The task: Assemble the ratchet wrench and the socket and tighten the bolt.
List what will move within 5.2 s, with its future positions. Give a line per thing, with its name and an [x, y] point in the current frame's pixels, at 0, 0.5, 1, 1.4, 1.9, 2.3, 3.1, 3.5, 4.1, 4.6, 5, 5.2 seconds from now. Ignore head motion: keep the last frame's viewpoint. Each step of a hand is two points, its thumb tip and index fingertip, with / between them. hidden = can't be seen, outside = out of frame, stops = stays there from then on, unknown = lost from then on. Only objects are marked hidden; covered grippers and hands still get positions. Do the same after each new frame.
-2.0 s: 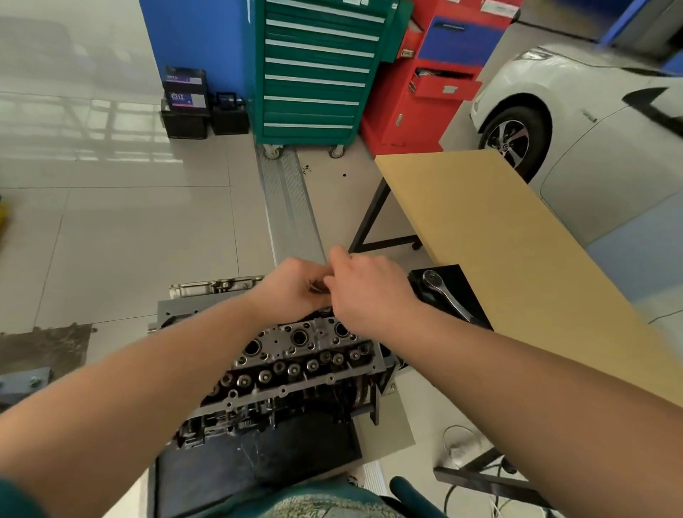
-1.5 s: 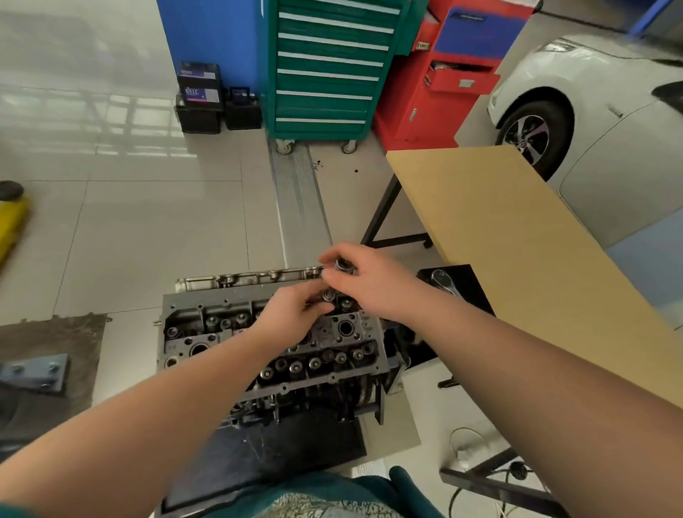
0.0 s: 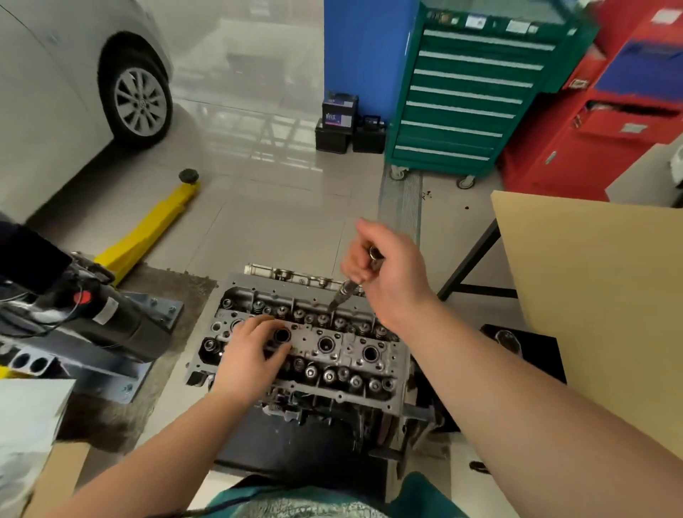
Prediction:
metal socket with extension bar: [353, 284] [311, 281] [292, 284] [289, 282] [306, 288] [301, 280] [295, 271] [300, 272] [303, 271] [302, 276] [305, 274] [303, 270]
left hand: [289, 343]/[282, 325] [293, 332]/[297, 308] [311, 323]/[316, 315] [314, 320]/[317, 314] [307, 313]/[315, 304] [311, 301]/[305, 301] [306, 290]/[309, 279] [308, 293]/[303, 290] [310, 295]/[306, 285] [309, 291]/[302, 292] [309, 292]/[311, 289] [305, 294]/[305, 290]
right hand: [359, 222]/[365, 266] [308, 238]/[320, 273] [296, 242]/[304, 278] [305, 239]/[297, 266] [290, 269]/[290, 257] [290, 271]/[288, 258] [294, 272]/[292, 259] [287, 270]/[299, 263] [277, 260]/[319, 261] [290, 282]/[297, 264] [300, 284]/[302, 271] [272, 273]/[310, 268]

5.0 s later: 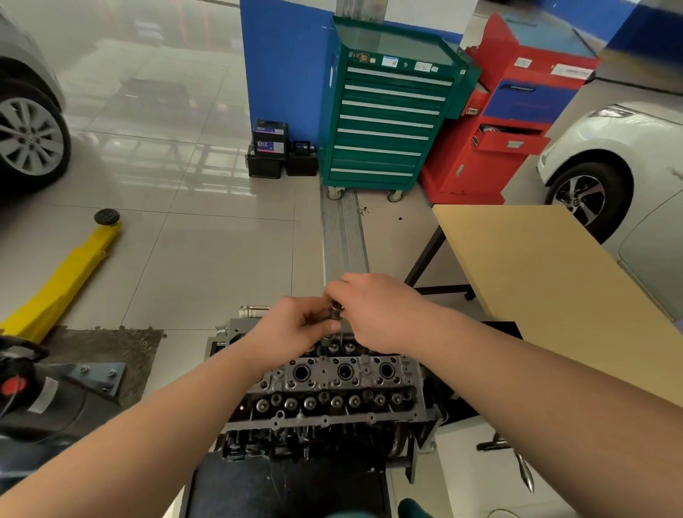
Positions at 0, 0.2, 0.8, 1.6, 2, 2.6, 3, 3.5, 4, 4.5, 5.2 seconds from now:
left hand: [338, 326]/[338, 322] [332, 328]/[339, 325] [346, 334]/[346, 321] [346, 330]/[335, 326] [342, 330]/[337, 328] [340, 340]/[342, 330] [341, 338]/[339, 331] [342, 340]/[334, 339] [330, 330]/[331, 332] [344, 343]/[341, 332] [337, 340]/[335, 333]
right hand: [338, 320]/[338, 308] [313, 314]/[346, 303] [329, 302]/[348, 299] [318, 308]/[356, 305] [310, 311]/[346, 302] [334, 315]/[338, 307] [325, 312]/[352, 310] [313, 316]/[351, 309] [326, 322]/[331, 306] [326, 307]/[355, 312] [332, 310]/[345, 300]

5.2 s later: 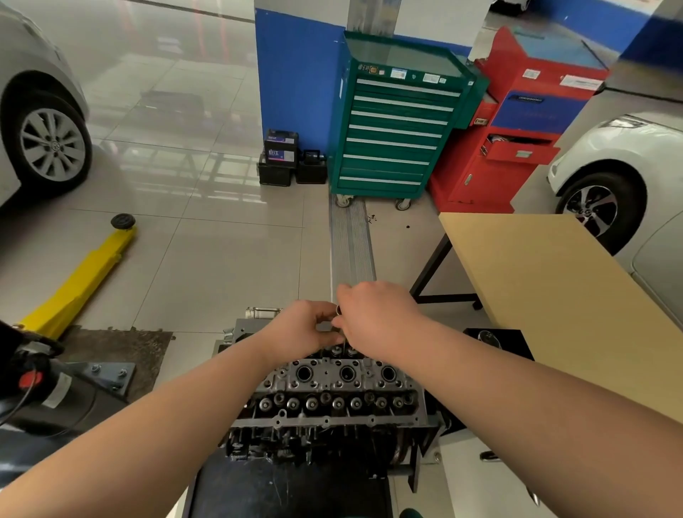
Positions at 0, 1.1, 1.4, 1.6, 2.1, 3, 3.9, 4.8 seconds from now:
metal socket with extension bar: [335, 318] [337, 318] [336, 315] [335, 323] [323, 319] [297, 311] [277, 318] [286, 314]
left hand: [339, 341]/[338, 333] [337, 332]/[333, 330] [330, 328]/[326, 331] [344, 342]/[345, 329] [338, 337]/[329, 340] [265, 363]/[258, 345] [258, 362]/[255, 352] [290, 329]/[289, 332]
right hand: [334, 311]/[347, 301] [340, 319]/[342, 308] [329, 321]/[340, 307] [339, 315]/[344, 302] [346, 324]/[334, 313] [304, 294]/[303, 284] [285, 305]/[281, 295] [272, 318]/[276, 297]

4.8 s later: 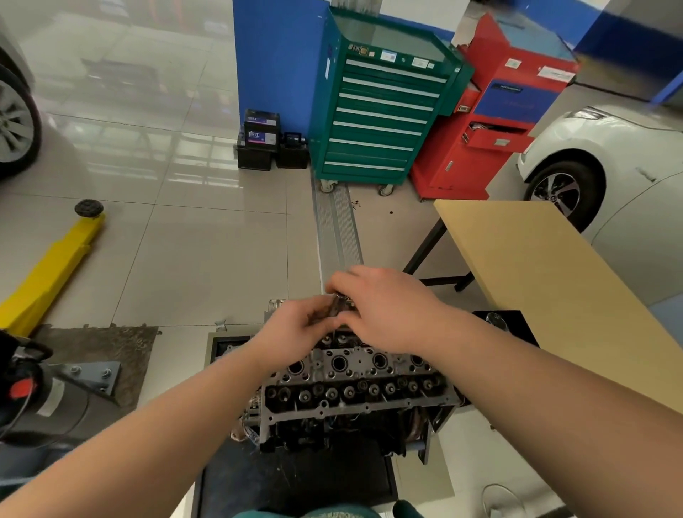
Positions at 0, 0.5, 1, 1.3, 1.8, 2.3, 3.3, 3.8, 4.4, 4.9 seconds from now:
left hand: [337, 321]/[340, 325] [347, 323]/[346, 307] [345, 326]/[338, 309] [338, 318]/[339, 308] [339, 326]/[340, 316] stops
right hand: [332, 311]/[331, 291] [337, 301]/[344, 286] [323, 291]/[349, 288] [341, 309]/[338, 295] [327, 306]/[340, 297] [321, 300]/[349, 301] [319, 307]/[336, 294] [327, 310]/[328, 289] [341, 307]/[337, 294] [334, 302]/[338, 291]

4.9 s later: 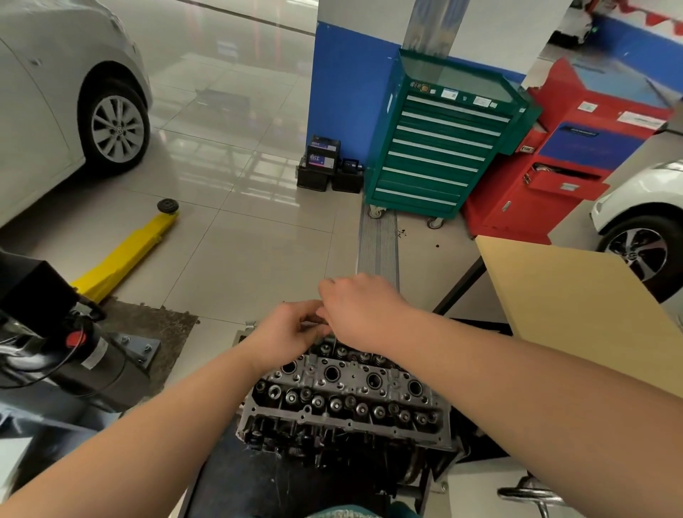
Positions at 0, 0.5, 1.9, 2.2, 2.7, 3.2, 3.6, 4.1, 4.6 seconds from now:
metal socket with extension bar: hidden hidden [314, 321] [316, 329] [314, 323] [317, 326] [324, 317] [327, 319] [331, 313]
left hand: [330, 333]/[333, 327] [326, 335]/[330, 333] [328, 331]/[334, 324] [318, 335]/[323, 339] [325, 334]/[328, 329] [318, 345]/[317, 347] [276, 328]/[278, 310] [332, 338]/[343, 319] [339, 343]/[344, 347]
right hand: [324, 305]/[331, 296] [315, 307]/[335, 301] [334, 316]/[322, 298] [323, 311]/[328, 300] [323, 316]/[311, 303] [306, 302]/[320, 297] [328, 307]/[319, 298] [324, 314]/[320, 297] [321, 320]/[330, 294]

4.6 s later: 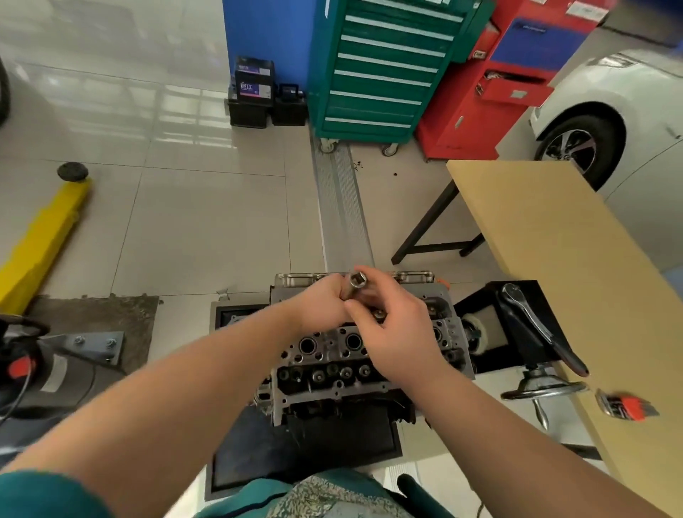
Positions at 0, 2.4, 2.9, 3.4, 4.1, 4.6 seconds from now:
metal socket with extension bar: [354, 286] [359, 284] [351, 289] [351, 279] [306, 294] [290, 293]
right hand: [350, 299]/[353, 267] [345, 285]/[351, 273] [341, 289]/[339, 269] [349, 284]/[341, 262] [313, 286]/[306, 270] [298, 283]/[287, 268]

